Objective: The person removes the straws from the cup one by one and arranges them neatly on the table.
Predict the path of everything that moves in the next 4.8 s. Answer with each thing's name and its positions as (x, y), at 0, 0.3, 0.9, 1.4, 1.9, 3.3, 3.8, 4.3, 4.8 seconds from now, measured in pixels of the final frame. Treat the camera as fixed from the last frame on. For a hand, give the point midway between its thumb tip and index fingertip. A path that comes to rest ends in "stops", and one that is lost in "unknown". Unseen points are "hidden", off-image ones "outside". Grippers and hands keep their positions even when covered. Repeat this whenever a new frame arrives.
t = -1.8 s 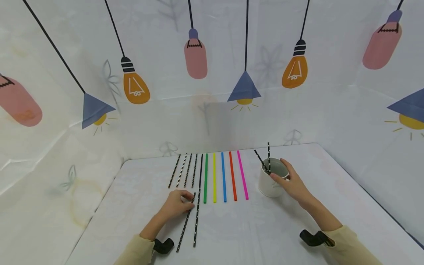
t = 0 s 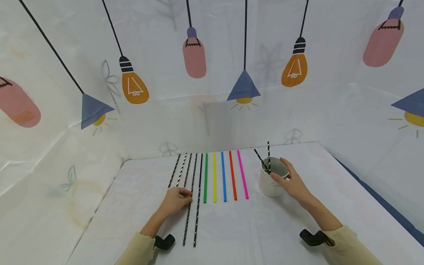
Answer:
black straw with white specks: (266, 167) (266, 167) (266, 167) (266, 167) (266, 169) (226, 160) (208, 178) (191, 195) (180, 209)
left hand: (192, 199) (193, 190) (229, 169) (254, 160) (265, 160) (219, 142) (207, 158) (194, 175) (184, 188)

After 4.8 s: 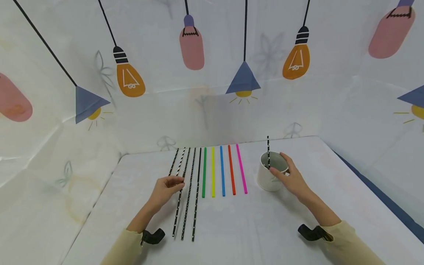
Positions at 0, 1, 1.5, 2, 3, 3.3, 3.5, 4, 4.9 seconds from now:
black straw with white specks: (178, 205) (177, 214) (177, 213) stops
left hand: (183, 184) (182, 197) (182, 197) (182, 195) (182, 194) (182, 191) (188, 183) (228, 172) (261, 161)

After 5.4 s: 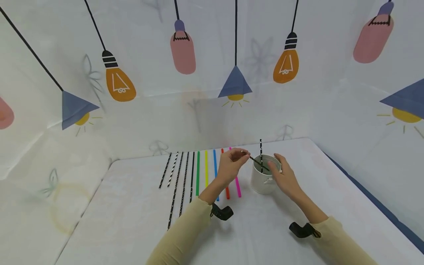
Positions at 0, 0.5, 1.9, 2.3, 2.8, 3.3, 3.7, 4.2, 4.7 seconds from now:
black straw with fine white markings: (258, 163) (245, 155) (181, 195) (168, 207) (160, 216) stops
left hand: (250, 155) (233, 141) (184, 175) (173, 186) (166, 194) (167, 197) stops

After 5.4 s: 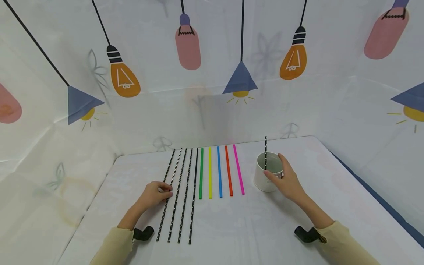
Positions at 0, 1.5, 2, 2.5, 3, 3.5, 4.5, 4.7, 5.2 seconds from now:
black straw with large white spots: (266, 158) (266, 158) (266, 158) (266, 158) (267, 159) (263, 151) (203, 148) (189, 158) (161, 180)
left hand: (171, 194) (233, 157) (257, 150) (269, 148) (271, 147) (263, 135) (200, 130) (188, 140) (162, 163)

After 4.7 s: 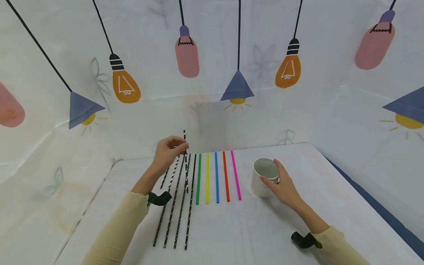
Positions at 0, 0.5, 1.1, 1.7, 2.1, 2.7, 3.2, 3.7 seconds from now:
black straw with large white spots: (186, 162) (159, 184) (147, 207) (148, 217) (148, 219) stops
left hand: (186, 145) (160, 167) (151, 190) (154, 202) (154, 205) (157, 205) stops

